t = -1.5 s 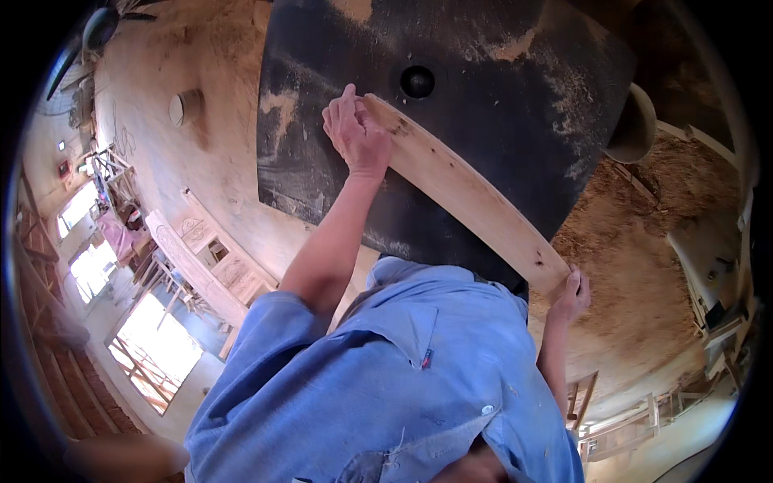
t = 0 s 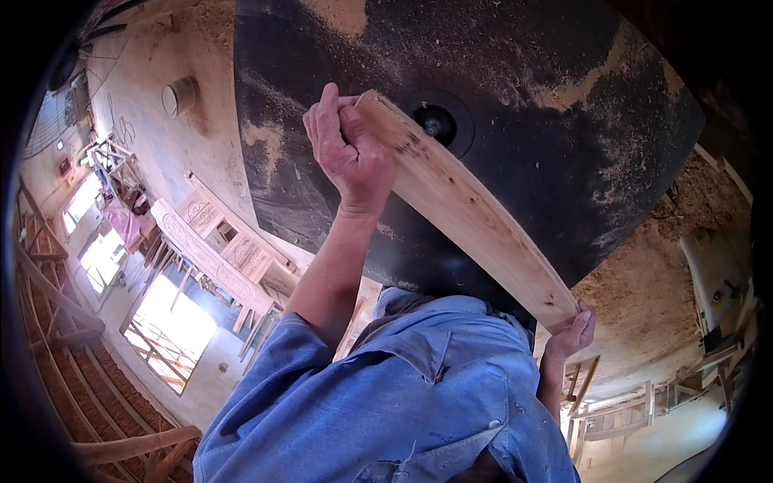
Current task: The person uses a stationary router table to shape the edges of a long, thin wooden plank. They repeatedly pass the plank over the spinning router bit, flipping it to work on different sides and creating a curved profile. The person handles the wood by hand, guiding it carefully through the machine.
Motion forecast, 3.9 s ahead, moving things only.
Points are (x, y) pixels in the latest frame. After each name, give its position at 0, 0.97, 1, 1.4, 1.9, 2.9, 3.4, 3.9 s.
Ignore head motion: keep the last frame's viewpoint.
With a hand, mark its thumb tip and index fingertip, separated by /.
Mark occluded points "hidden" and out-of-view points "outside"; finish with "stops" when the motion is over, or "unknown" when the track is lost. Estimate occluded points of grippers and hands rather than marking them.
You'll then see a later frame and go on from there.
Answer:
long pale wooden plank: (477, 223) (459, 203) (459, 203) (466, 211) (441, 185) (418, 166) (399, 155) (393, 154)
left hand: (349, 111)/(336, 85) (317, 87)/(305, 69) (320, 89)/(307, 71) (340, 88)/(318, 73) (320, 61)/(282, 58) (279, 47)/(247, 53) (248, 51)/(224, 60) (238, 55)/(237, 65)
right hand: (587, 314)/(577, 303) (583, 299)/(576, 289) (583, 301)/(577, 290) (578, 304)/(578, 294) (577, 288)/(596, 273) (571, 263)/(597, 246) (560, 238)/(589, 217) (564, 232)/(595, 212)

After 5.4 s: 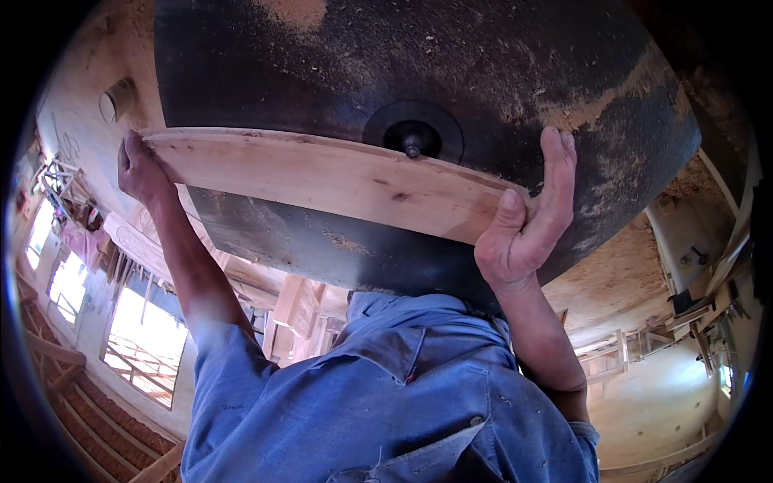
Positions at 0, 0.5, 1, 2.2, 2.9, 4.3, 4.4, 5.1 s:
long pale wooden plank: (308, 173) (295, 180) (297, 185) (518, 252) (545, 230) (507, 240) (507, 242) (544, 226)
left hand: (127, 135)/(134, 128) (131, 160)/(137, 154) (139, 171)/(147, 163) (459, 334)/(469, 333) (555, 209)/(559, 195) (492, 215)/(507, 204) (491, 225)/(504, 216) (573, 236)/(553, 229)
right hand: (514, 192)/(564, 147) (488, 174)/(527, 116) (491, 176)/(549, 130) (507, 261)/(524, 246) (539, 278)/(564, 258) (530, 287)/(542, 265) (530, 288)/(542, 266) (553, 287)/(564, 274)

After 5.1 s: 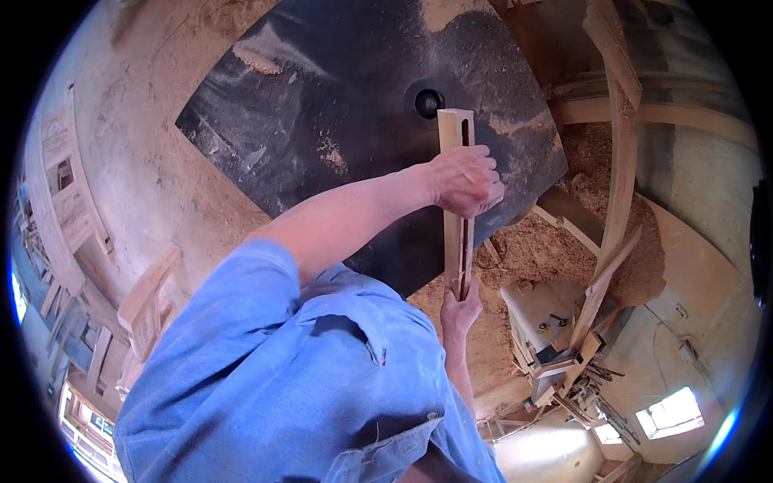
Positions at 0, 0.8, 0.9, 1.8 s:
right hand: (450, 287)/(461, 275) (447, 289)/(456, 277) (447, 288)/(456, 274) (438, 292)/(472, 264)

